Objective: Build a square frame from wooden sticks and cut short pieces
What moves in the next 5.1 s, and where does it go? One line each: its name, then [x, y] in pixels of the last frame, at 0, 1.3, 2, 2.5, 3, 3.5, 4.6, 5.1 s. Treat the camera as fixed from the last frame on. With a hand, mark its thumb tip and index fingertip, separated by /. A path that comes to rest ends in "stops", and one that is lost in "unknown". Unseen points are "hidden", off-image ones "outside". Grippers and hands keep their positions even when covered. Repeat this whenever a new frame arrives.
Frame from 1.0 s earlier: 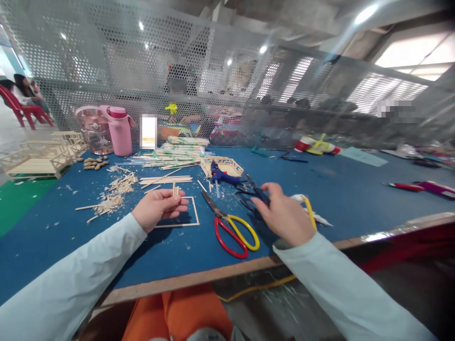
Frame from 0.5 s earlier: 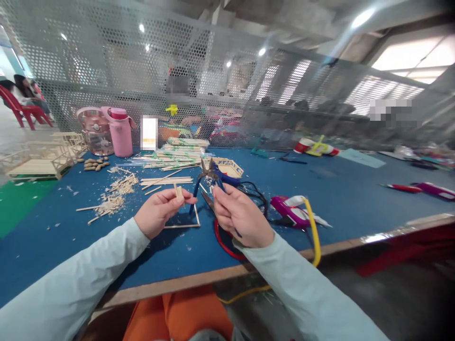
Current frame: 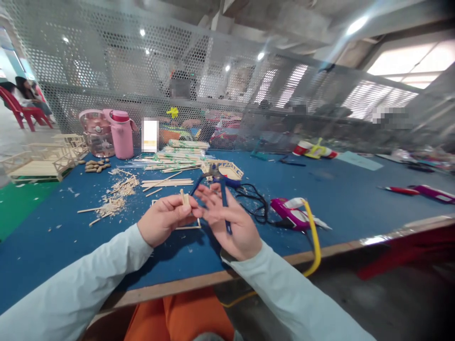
blue-handled cutting pliers: [215, 180] [212, 197] [205, 205] [203, 205] [189, 189] [201, 191] [241, 207] [265, 211]
bunch of short wooden sticks: [185, 199] [181, 199] [186, 204] [183, 198] [174, 189] [180, 190] [178, 190] [173, 186]
left hand: [228, 211]/[230, 209] [222, 209]/[221, 207] [227, 214]/[225, 214] [223, 201]/[221, 209] [211, 192]/[212, 202] [219, 195]/[218, 200] [218, 196]/[216, 198] [214, 192]/[213, 195]
right hand: [243, 209]/[250, 191] [262, 222]/[234, 191] [257, 223]/[226, 203] [249, 222]/[222, 199] [238, 209]/[225, 182] [252, 220]/[224, 208] [272, 217]/[279, 210] [207, 172]/[201, 183]

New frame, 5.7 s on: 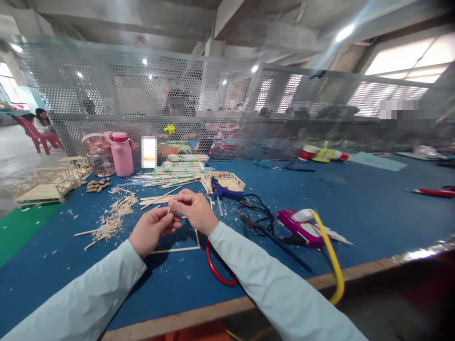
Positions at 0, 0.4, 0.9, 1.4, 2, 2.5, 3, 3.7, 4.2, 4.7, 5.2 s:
left hand: [212, 215]/[212, 217] [210, 216]/[210, 225] [207, 217]/[211, 220] [207, 218]/[211, 224] [209, 217]/[206, 206] [212, 213]/[207, 206] [208, 211]/[206, 209] [206, 211]/[207, 210] [203, 207]/[206, 209] [206, 212]/[205, 216] [204, 208]/[203, 209]
right hand: [201, 205]/[200, 208] [202, 205]/[206, 208] [204, 203]/[209, 209] [202, 207]/[208, 212] [203, 205]/[210, 210] [203, 206]/[205, 194] [200, 220]/[196, 201] [200, 219]/[195, 203] [197, 219]/[194, 202] [195, 221]/[192, 202] [197, 222]/[194, 191]

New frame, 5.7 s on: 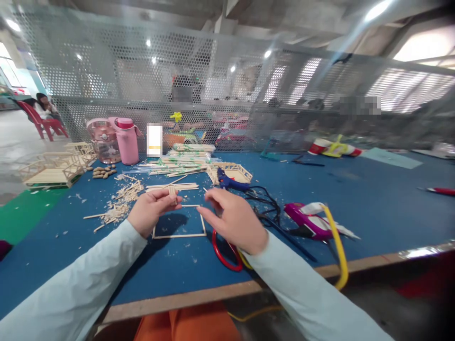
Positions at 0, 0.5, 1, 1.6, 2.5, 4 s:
red and yellow scissors: [223, 243] [230, 238] [217, 218] [220, 218] [215, 216] [258, 241]
bunch of short wooden sticks: [173, 193] [178, 198] [181, 209] [188, 213] [190, 212] [188, 205]
left hand: [214, 197]/[211, 198] [219, 203]/[217, 202] [225, 220]/[227, 217] [224, 221]/[231, 222] [223, 226]/[231, 227] [225, 211]/[226, 211]
right hand: [233, 212]/[236, 201] [282, 258]/[263, 224] [241, 235]/[239, 214] [242, 250]/[242, 212] [238, 253]/[236, 208] [292, 245]/[283, 232]

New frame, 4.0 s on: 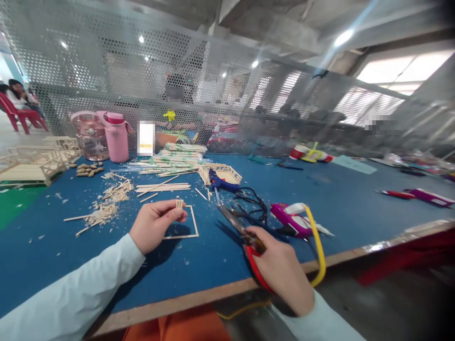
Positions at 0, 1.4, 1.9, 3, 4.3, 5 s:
red and yellow scissors: [250, 241] [213, 217] [211, 218] [208, 215] [219, 210] [235, 216]
bunch of short wooden sticks: [179, 205] [187, 216] [186, 218] [188, 213] [176, 189] [177, 199]
left hand: [218, 211]/[218, 211] [224, 226]/[223, 239] [223, 229]/[221, 243] [224, 224]/[220, 236] [216, 194]/[213, 196] [219, 203]/[219, 206]
right hand: [280, 244]/[272, 232] [235, 257]/[232, 213] [233, 256]/[232, 217] [229, 241]/[232, 225] [239, 217]/[239, 196] [201, 218]/[200, 191]

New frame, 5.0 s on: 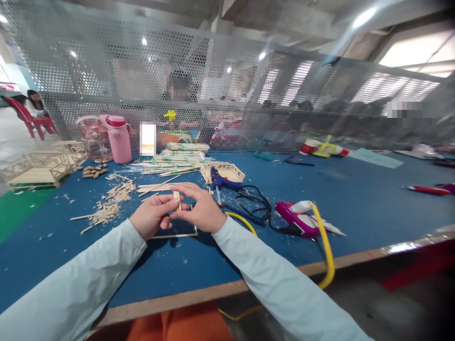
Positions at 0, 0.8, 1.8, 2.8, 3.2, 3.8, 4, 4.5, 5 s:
left hand: [217, 202]/[218, 206] [210, 190]/[211, 185] [212, 197]/[209, 192] [214, 203]/[200, 182] [214, 202]/[201, 181] [187, 162]/[183, 175] [188, 178]/[192, 173] [206, 192]/[214, 197] [216, 201]/[216, 203]
right hand: [201, 217]/[200, 191] [204, 215]/[203, 190] [205, 212]/[207, 190] [203, 220]/[202, 199] [204, 220]/[202, 197] [206, 213]/[207, 191] [210, 208]/[212, 188] [207, 212]/[206, 193] [204, 214]/[203, 196]

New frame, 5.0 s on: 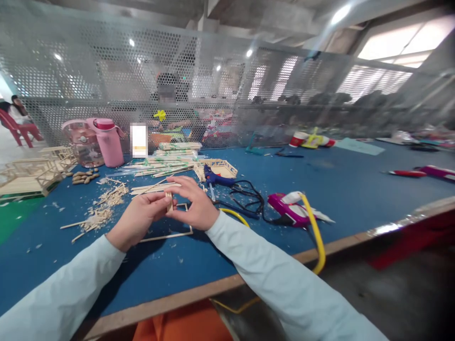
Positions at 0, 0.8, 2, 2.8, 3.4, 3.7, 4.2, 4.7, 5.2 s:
bunch of short wooden sticks: [169, 201] [168, 203] [168, 210] [163, 203] [166, 202] [166, 200] [166, 199] [167, 203] [168, 204]
left hand: [208, 200]/[210, 203] [207, 200]/[205, 204] [206, 202]/[198, 184] [198, 193]/[185, 178] [202, 193]/[186, 173] [200, 195]/[191, 174] [195, 197]/[202, 184] [201, 199]/[200, 200] [200, 200]/[200, 208]
right hand: [198, 214]/[196, 196] [204, 216]/[195, 192] [202, 218]/[194, 203] [212, 196]/[212, 207] [195, 206]/[195, 223] [197, 204]/[198, 220] [197, 205]/[200, 219] [202, 208]/[209, 222] [201, 207]/[205, 216]

